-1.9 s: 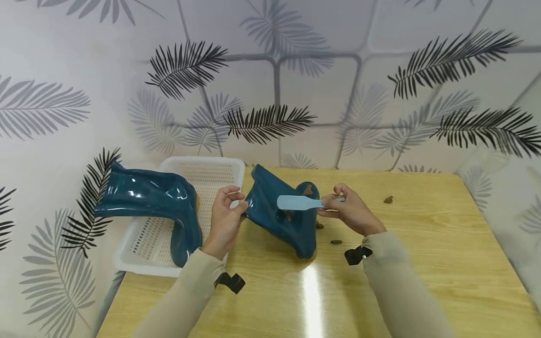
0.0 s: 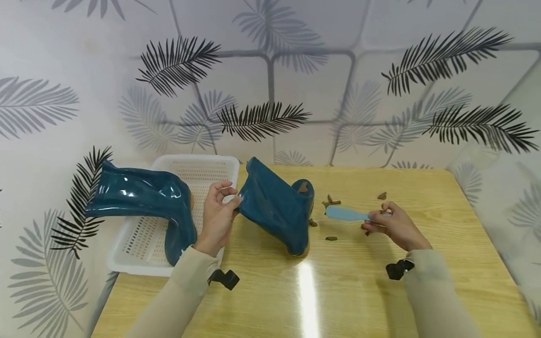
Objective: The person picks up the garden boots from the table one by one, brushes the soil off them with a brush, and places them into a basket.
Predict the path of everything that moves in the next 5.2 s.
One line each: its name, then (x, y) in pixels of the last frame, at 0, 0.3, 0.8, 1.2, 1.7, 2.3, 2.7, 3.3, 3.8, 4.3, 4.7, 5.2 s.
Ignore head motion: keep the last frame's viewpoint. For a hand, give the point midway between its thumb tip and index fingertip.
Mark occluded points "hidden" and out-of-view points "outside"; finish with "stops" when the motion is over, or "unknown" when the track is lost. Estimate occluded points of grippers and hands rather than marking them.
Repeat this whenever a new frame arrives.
teal rubber garden boot: (280, 207) (273, 204) (270, 198) stops
light blue brush: (353, 215) (334, 203) (340, 218) (334, 200) (317, 199) (330, 194) (327, 200) (332, 200) (331, 201) (332, 200) (350, 196) (355, 202)
left hand: (241, 189) (236, 182) (234, 170) (234, 170) (231, 169) (232, 171) (232, 173) (233, 172) stops
right hand: (368, 211) (352, 201) (356, 211) (352, 196) (332, 193) (344, 190) (342, 194) (345, 193) (346, 195) (347, 193) (361, 192) (367, 200)

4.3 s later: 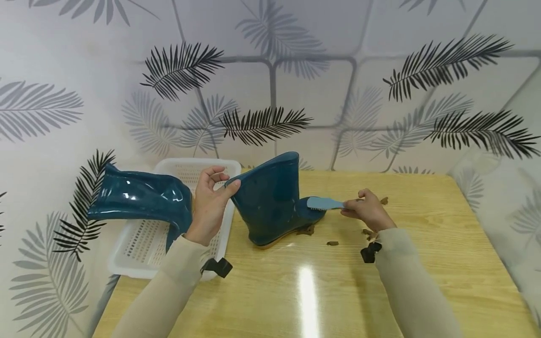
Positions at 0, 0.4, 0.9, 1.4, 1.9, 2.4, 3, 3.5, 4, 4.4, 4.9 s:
teal rubber garden boot: (272, 202) (272, 201) (273, 201) (278, 193) (277, 192) (282, 187) (290, 185) (290, 207) (293, 234) (286, 228) (277, 228)
light blue brush: (333, 205) (351, 200) (356, 207) (349, 210) (352, 210) (352, 209) (355, 205) (351, 205) (345, 206) (340, 207) (338, 208)
left hand: (236, 176) (237, 175) (236, 172) (242, 155) (239, 159) (249, 147) (255, 139) (257, 145) (269, 166) (253, 168) (231, 173)
right hand: (348, 198) (363, 197) (368, 205) (365, 207) (369, 208) (369, 208) (370, 205) (368, 204) (362, 204) (358, 205) (357, 205)

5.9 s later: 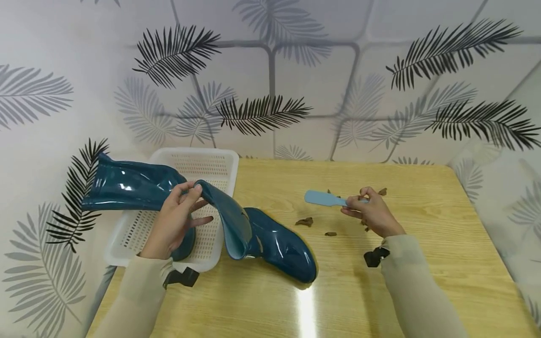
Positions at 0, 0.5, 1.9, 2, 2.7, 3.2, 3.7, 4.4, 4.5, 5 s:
teal rubber garden boot: (256, 234) (269, 223) (261, 224) (265, 222) (275, 220) (276, 220) (272, 220) stops
light blue brush: (331, 200) (332, 202) (324, 204) (321, 203) (291, 193) (294, 194) (300, 193) (294, 190) (286, 196) (305, 190)
left hand: (208, 182) (213, 178) (228, 185) (231, 182) (243, 172) (243, 171) (239, 172) (237, 170) (238, 170) (233, 171)
right hand: (350, 196) (350, 199) (341, 200) (338, 200) (313, 190) (316, 191) (320, 190) (315, 190) (310, 192) (324, 190)

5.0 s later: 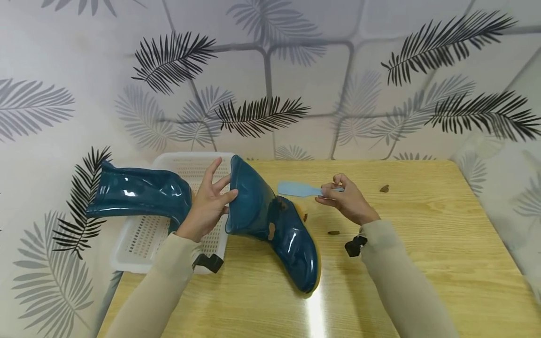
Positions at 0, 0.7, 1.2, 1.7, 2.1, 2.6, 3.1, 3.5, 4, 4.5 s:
teal rubber garden boot: (271, 222) (272, 217) (269, 216) (267, 218) (267, 218) (269, 217) (266, 216) (263, 217) (263, 216) (257, 208)
light blue brush: (306, 190) (294, 218) (294, 227) (295, 226) (286, 224) (286, 230) (293, 230) (308, 216) (314, 213) (331, 224)
right hand: (325, 188) (315, 205) (313, 211) (313, 210) (308, 209) (309, 210) (313, 213) (325, 204) (332, 205) (344, 212)

